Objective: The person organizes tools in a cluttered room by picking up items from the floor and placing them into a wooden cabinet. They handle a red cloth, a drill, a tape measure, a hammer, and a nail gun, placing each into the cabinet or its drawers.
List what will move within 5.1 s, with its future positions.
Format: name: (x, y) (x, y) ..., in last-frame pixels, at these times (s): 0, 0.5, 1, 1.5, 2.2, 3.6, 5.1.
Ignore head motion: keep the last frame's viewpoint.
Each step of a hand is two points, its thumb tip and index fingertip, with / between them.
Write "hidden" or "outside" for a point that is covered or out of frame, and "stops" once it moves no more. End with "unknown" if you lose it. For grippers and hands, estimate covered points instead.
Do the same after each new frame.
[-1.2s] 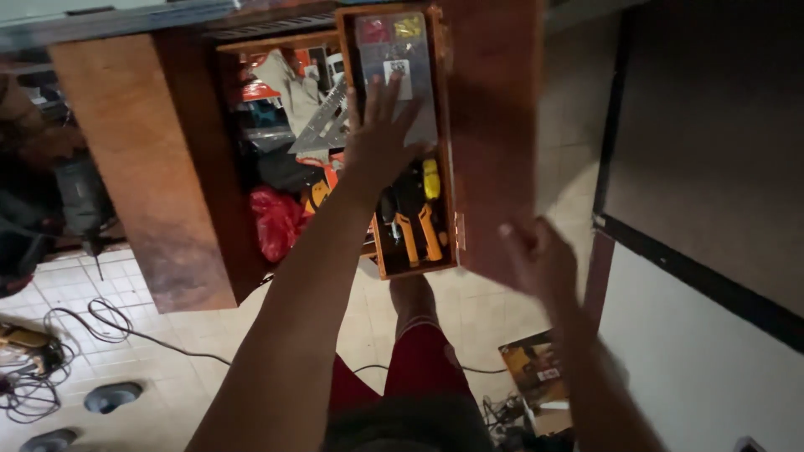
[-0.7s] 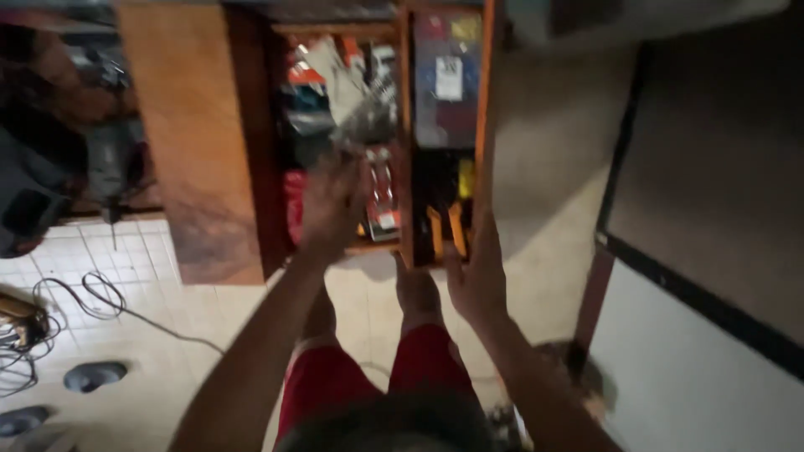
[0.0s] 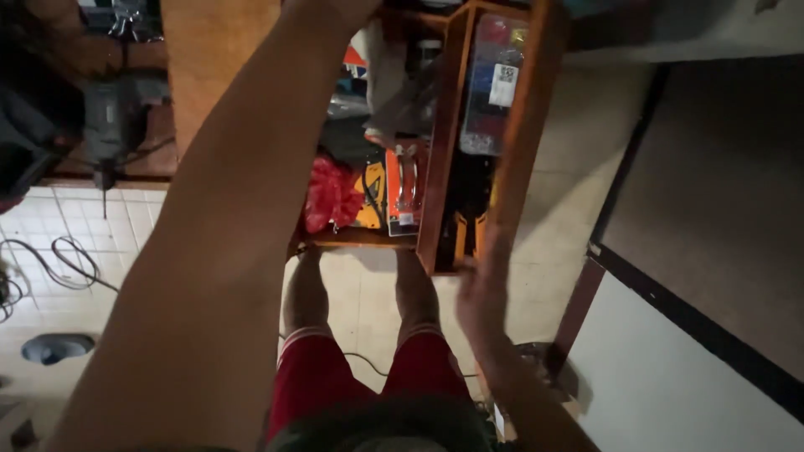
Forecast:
wooden cantilever toolbox: (371, 132) (371, 131) (376, 138) (383, 132) (398, 125) (385, 140) (375, 138)
metal triangular speed square: (404, 110) (404, 110) (404, 110) (404, 110) (404, 110) (404, 110) (408, 148)
right hand: (467, 261)/(488, 227) (460, 204)/(479, 197) (468, 152)/(542, 135) (469, 149)/(533, 133) (485, 151)/(496, 135) (370, 166)/(449, 114) (428, 175)/(457, 116)

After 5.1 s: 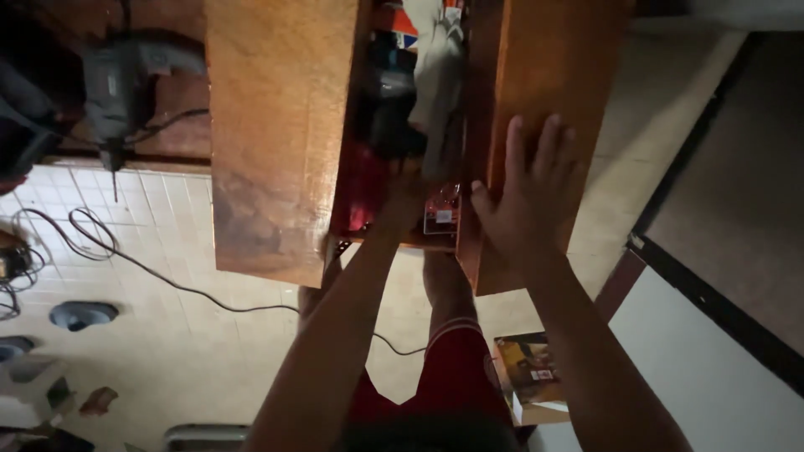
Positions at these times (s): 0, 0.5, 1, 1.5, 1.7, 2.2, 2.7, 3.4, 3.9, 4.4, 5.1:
wooden cantilever toolbox: (408, 132) (404, 142) (414, 129) (423, 135) (427, 132) (427, 121) (431, 115) stops
metal triangular speed square: (438, 132) (451, 94) (451, 94) hidden hidden hidden hidden hidden hidden hidden hidden
thin metal rod: hidden hidden hidden hidden hidden (324, 175) (324, 175) (324, 175) (324, 175) (318, 155) hidden
left hand: (420, 195)/(424, 188) (426, 179)/(397, 147) (313, 117)/(288, 107) (349, 128)/(319, 92) (353, 130)/(290, 96) (328, 338)/(293, 296) (199, 390)/(191, 369) (349, 414)/(346, 395) (318, 325)/(314, 313) (267, 353)/(254, 337) outside/(168, 450)
right hand: (473, 183)/(516, 116) (477, 178)/(539, 120) (529, 167)/(581, 135) (474, 172)/(526, 154) (475, 179)/(539, 141) (448, 236)/(493, 186) (464, 351)/(481, 309) (446, 368)/(459, 359) (345, 221)/(350, 219) (331, 188)/(341, 187) outside

